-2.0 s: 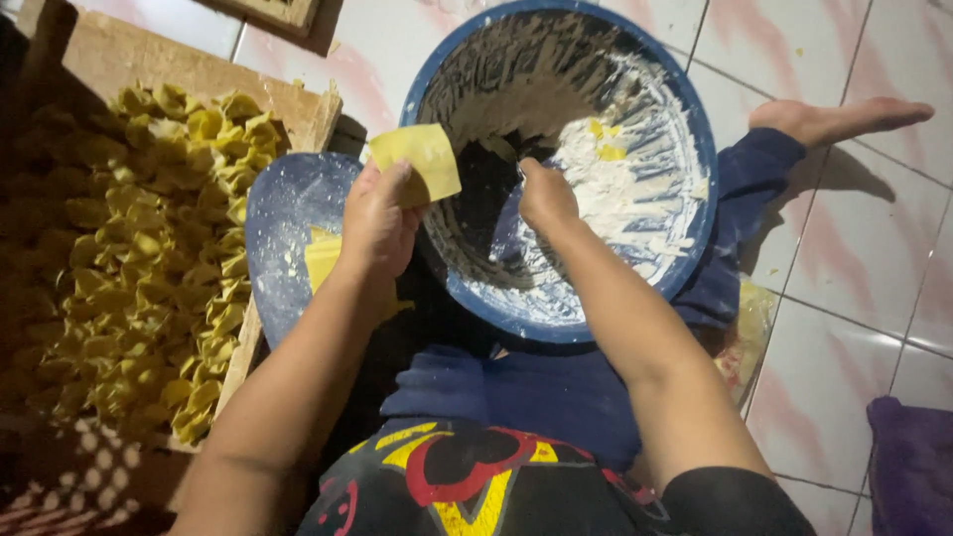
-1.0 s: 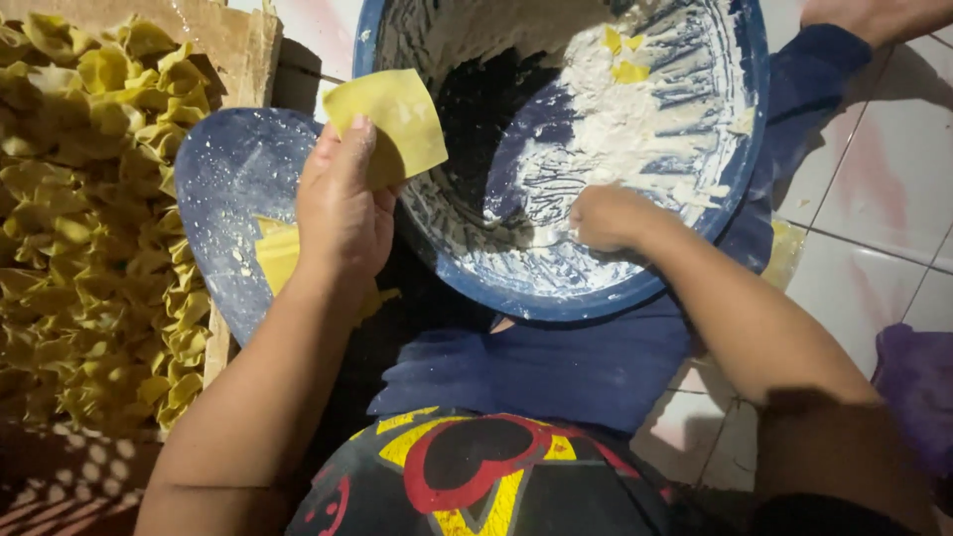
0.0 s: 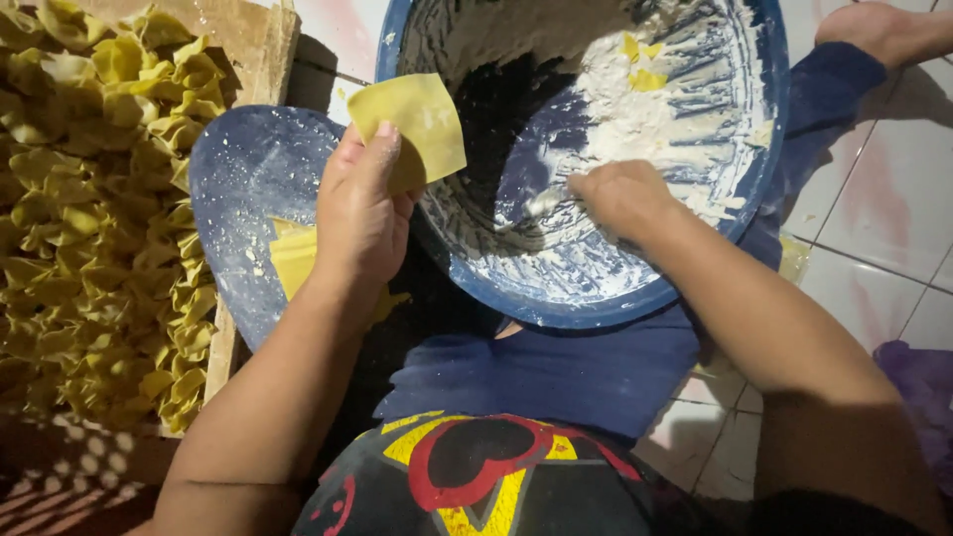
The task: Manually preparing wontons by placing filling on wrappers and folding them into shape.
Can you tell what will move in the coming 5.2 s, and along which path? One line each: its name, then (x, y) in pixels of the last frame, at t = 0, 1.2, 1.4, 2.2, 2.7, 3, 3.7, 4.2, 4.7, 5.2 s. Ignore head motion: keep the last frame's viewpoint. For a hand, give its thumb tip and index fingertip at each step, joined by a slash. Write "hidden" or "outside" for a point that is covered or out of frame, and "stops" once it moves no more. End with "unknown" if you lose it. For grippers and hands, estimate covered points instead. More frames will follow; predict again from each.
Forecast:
blue plastic basin: (581, 127) (581, 127) (595, 141) (602, 117) (577, 124) stops
metal fork: (566, 188) (520, 254) (491, 322) (476, 291) (648, 151) (634, 146) (558, 149) (586, 137) (538, 134) (516, 212)
yellow wonton wrapper: (410, 130) (398, 123) (382, 115) (373, 124) (396, 124) (415, 134) (417, 143) (419, 138) (430, 143) (490, 224)
left hand: (388, 125)/(400, 109) (330, 122)/(368, 98) (313, 119)/(351, 94) (307, 129)/(337, 98) (333, 120)/(368, 112) (360, 123)/(390, 130) (363, 119)/(395, 149) (367, 126)/(402, 132) (381, 114)/(404, 130) (452, 161)/(469, 180)
right hand: (598, 194)/(581, 192) (530, 292)/(532, 261) (520, 326)/(517, 300) (504, 294)/(493, 257) (644, 196)/(625, 199) (632, 166)/(622, 170) (565, 182)/(558, 189) (578, 170)/(570, 178) (565, 183)/(541, 171) (565, 220)/(535, 201)

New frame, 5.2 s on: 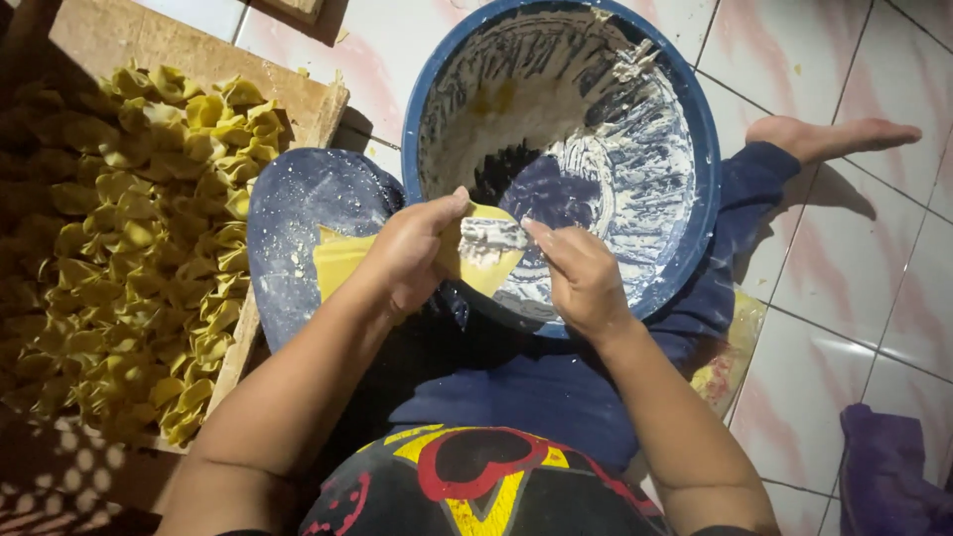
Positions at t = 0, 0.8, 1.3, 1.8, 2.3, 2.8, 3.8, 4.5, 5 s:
metal fork: (509, 235) (512, 254) (541, 282) (547, 294) (568, 218) (516, 217) (525, 228) (495, 248) (477, 238)
yellow wonton wrapper: (485, 247) (494, 234) (488, 252) (499, 257) (502, 250) (504, 242) (119, 162) hidden hidden
left hand: (456, 190)/(468, 209) (460, 191)/(491, 219) (474, 211)/(504, 217) (493, 246)/(501, 230) (485, 242)/(495, 228) (486, 255)/(497, 227) (148, 173)/(152, 180) (372, 316)/(375, 294) (382, 307)/(382, 300)
right hand: (551, 243)/(526, 226) (515, 247)/(510, 244) (506, 249)/(507, 241) (501, 257)/(501, 247) (535, 240)/(524, 222) (501, 258)/(509, 243) (528, 258)/(518, 246) (513, 262)/(499, 249) (501, 272)/(487, 258)

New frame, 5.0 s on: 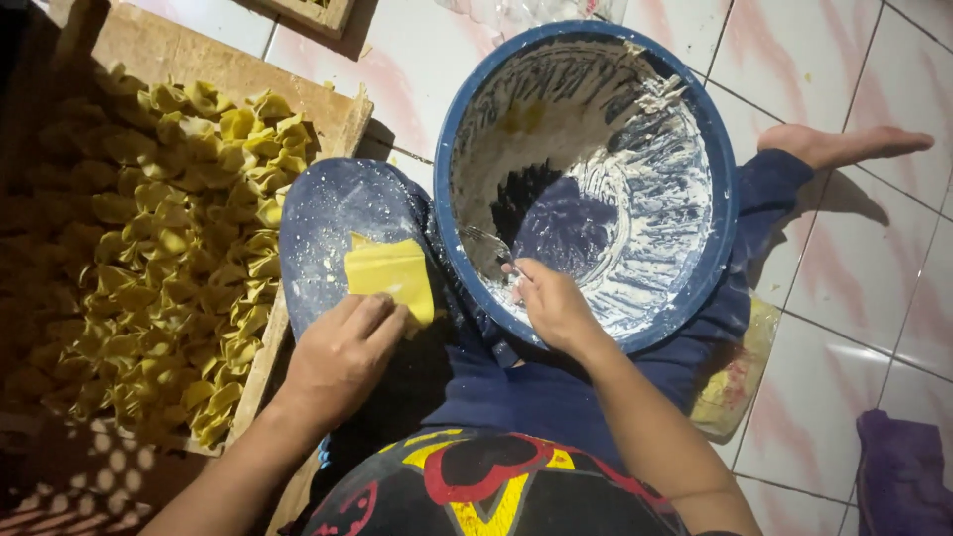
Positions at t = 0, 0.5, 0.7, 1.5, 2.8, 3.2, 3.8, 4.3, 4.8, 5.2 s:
metal fork: (497, 250) (596, 237) (612, 221) (586, 188) (504, 255) (503, 243) (496, 269) (558, 203) (489, 212) (547, 209)
yellow wonton wrapper: (390, 280) (379, 228) (413, 215) (417, 216) (474, 227) (469, 253) (486, 244) (510, 246) (500, 238) (311, 106)
left hand: (407, 319)/(407, 312) (336, 216)/(354, 205) (401, 214)/(395, 183) (407, 224)/(406, 195) (430, 190)/(482, 191) (469, 204)/(498, 208) (491, 247)/(494, 227) (496, 251)/(498, 230) (488, 249)/(496, 215) (309, 115)/(303, 104)
right hand: (521, 285)/(507, 270) (594, 245)/(596, 238) (599, 239)/(602, 238) (590, 219)/(585, 217) (508, 250)/(504, 242) (500, 244)/(503, 231) (510, 250)/(504, 242) (519, 247)/(513, 223) (498, 239)/(496, 235) (559, 251)/(551, 233)

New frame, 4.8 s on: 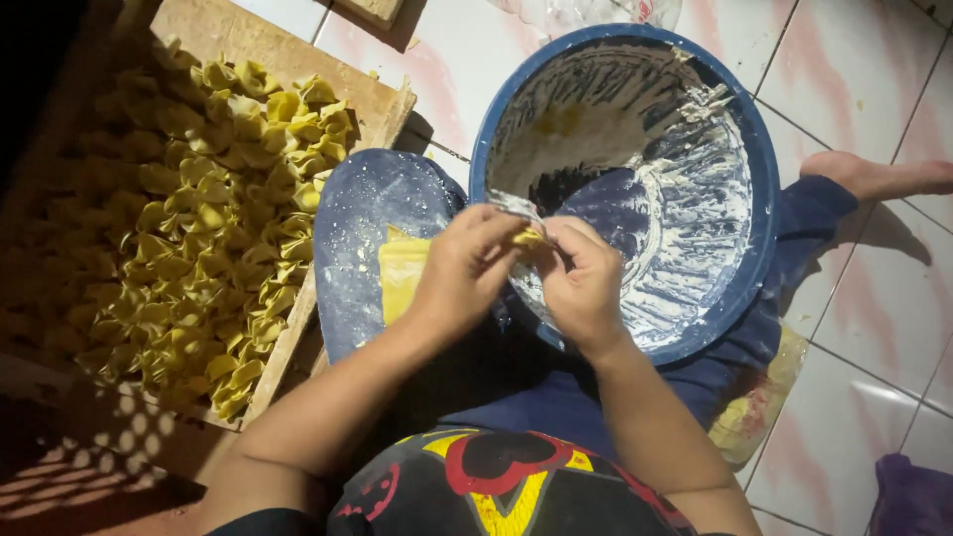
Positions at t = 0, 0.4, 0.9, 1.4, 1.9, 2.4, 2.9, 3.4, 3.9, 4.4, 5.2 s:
metal fork: (521, 210) (576, 212) (660, 227) (654, 196) (645, 181) (559, 182) (465, 214) (623, 181) (564, 192) (519, 228) (552, 239)
yellow wonton wrapper: (529, 237) (350, 96) hidden hidden hidden hidden hidden hidden hidden hidden hidden
yellow wonton wrapper: hidden (416, 285) (416, 285) (416, 285) (418, 277) (405, 245) (362, 227) (353, 221) (445, 207) (470, 215) (437, 202)
left hand: (518, 246)/(529, 213) (347, 105)/(343, 93) (377, 153)/(376, 141) (422, 331)/(438, 307) (421, 322)/(433, 304) (395, 257)/(398, 254) (339, 231)/(349, 224) (336, 227)/(330, 198) (418, 210)/(427, 201) (428, 201)/(454, 198) (400, 184)/(432, 177)
right hand: (529, 238)/(527, 234) (586, 255)/(578, 236) (662, 253)/(651, 245) (655, 231)/(653, 222) (657, 226)/(644, 212) (571, 227)/(557, 220) (458, 276)/(464, 257) (628, 217)/(625, 206) (591, 225)/(575, 216) (563, 253)/(548, 235) (580, 252)/(568, 251)

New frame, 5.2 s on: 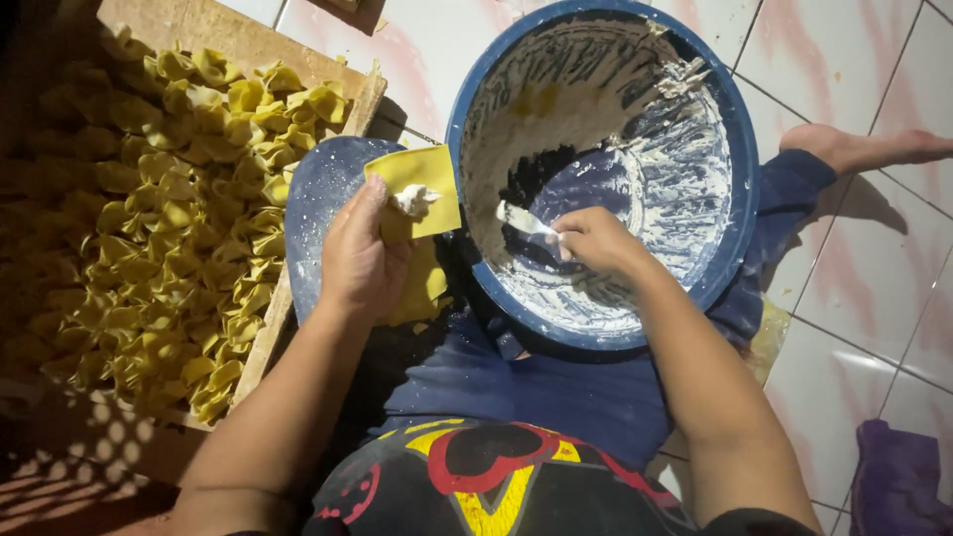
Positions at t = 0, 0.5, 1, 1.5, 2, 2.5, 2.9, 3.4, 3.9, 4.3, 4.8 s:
metal fork: (536, 228) (509, 221) (519, 281) (587, 255) (526, 298) (569, 228) (529, 223) (585, 220) (596, 197) (586, 163) (572, 174)
yellow wonton wrapper: (414, 195) (478, 217) (499, 240) (517, 250) (503, 265) (514, 246) (514, 249) (262, 86) hidden hidden hidden
yellow wonton wrapper: hidden hidden hidden hidden hidden hidden (397, 286) (397, 286) (397, 286) (404, 276) (355, 240)
left hand: (372, 179)/(406, 170) (438, 194)/(468, 196) (461, 203)/(505, 210) (488, 236)/(513, 219) (511, 277)/(515, 251) (512, 255)/(510, 228) (504, 266)/(514, 230) (262, 80)/(252, 72) (320, 164)/(318, 159) (429, 321)/(432, 307) (317, 231)/(330, 218)
right hand: (565, 240)/(552, 239) (546, 248)/(533, 229) (530, 275)/(522, 259) (552, 249)/(534, 245) (513, 288)/(512, 267) (532, 253)/(531, 241) (511, 253)/(514, 250) (568, 250)/(560, 227) (613, 221)/(605, 210) (602, 193)/(595, 176) (600, 202)/(583, 191)

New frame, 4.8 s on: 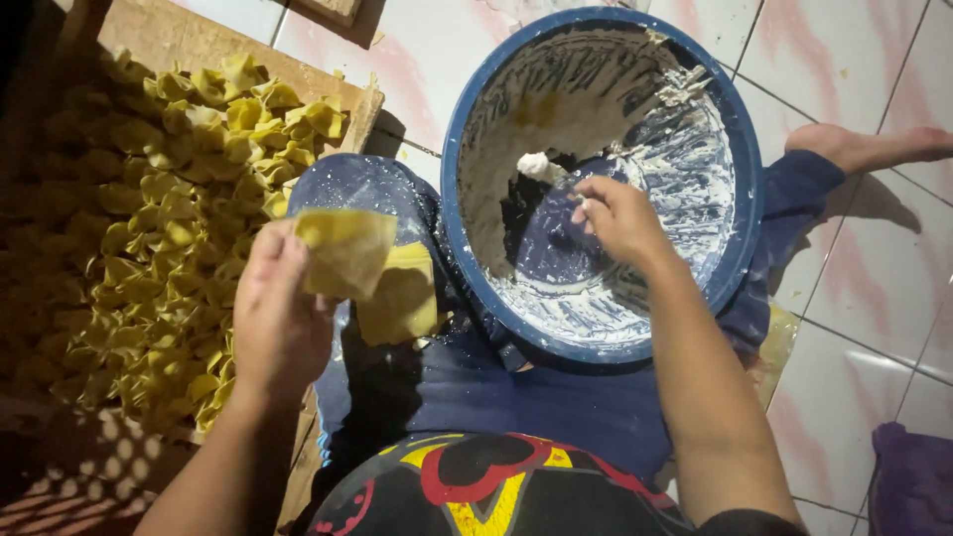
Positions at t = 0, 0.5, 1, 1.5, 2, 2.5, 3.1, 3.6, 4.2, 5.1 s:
metal fork: (561, 180) (500, 234) (531, 279) (506, 251) (559, 231) (565, 241) (575, 239) (560, 206) (539, 184) (510, 225)
yellow wonton wrapper: (345, 250) (478, 227) (491, 238) (455, 252) (490, 253) (534, 252) (480, 222) (183, 79) hidden hidden
yellow wonton wrapper: hidden hidden hidden hidden hidden hidden hidden (402, 293) (398, 283) (474, 224)
left hand: (307, 242)/(320, 229) (429, 209)/(458, 206) (453, 211)/(491, 205) (451, 239)/(468, 222) (476, 255)/(477, 236) (529, 261)/(534, 239) (470, 236)/(489, 204) (214, 81)/(196, 59) (414, 338)/(427, 314) (434, 205)/(468, 206)
right hand: (590, 207)/(573, 196) (533, 254)/(522, 237) (526, 274)/(514, 252) (511, 253)/(509, 237) (541, 252)/(554, 217) (537, 269)/(556, 247) (557, 253)/(556, 226) (567, 246)/(561, 216) (575, 211)/(556, 190) (537, 245)/(527, 223)

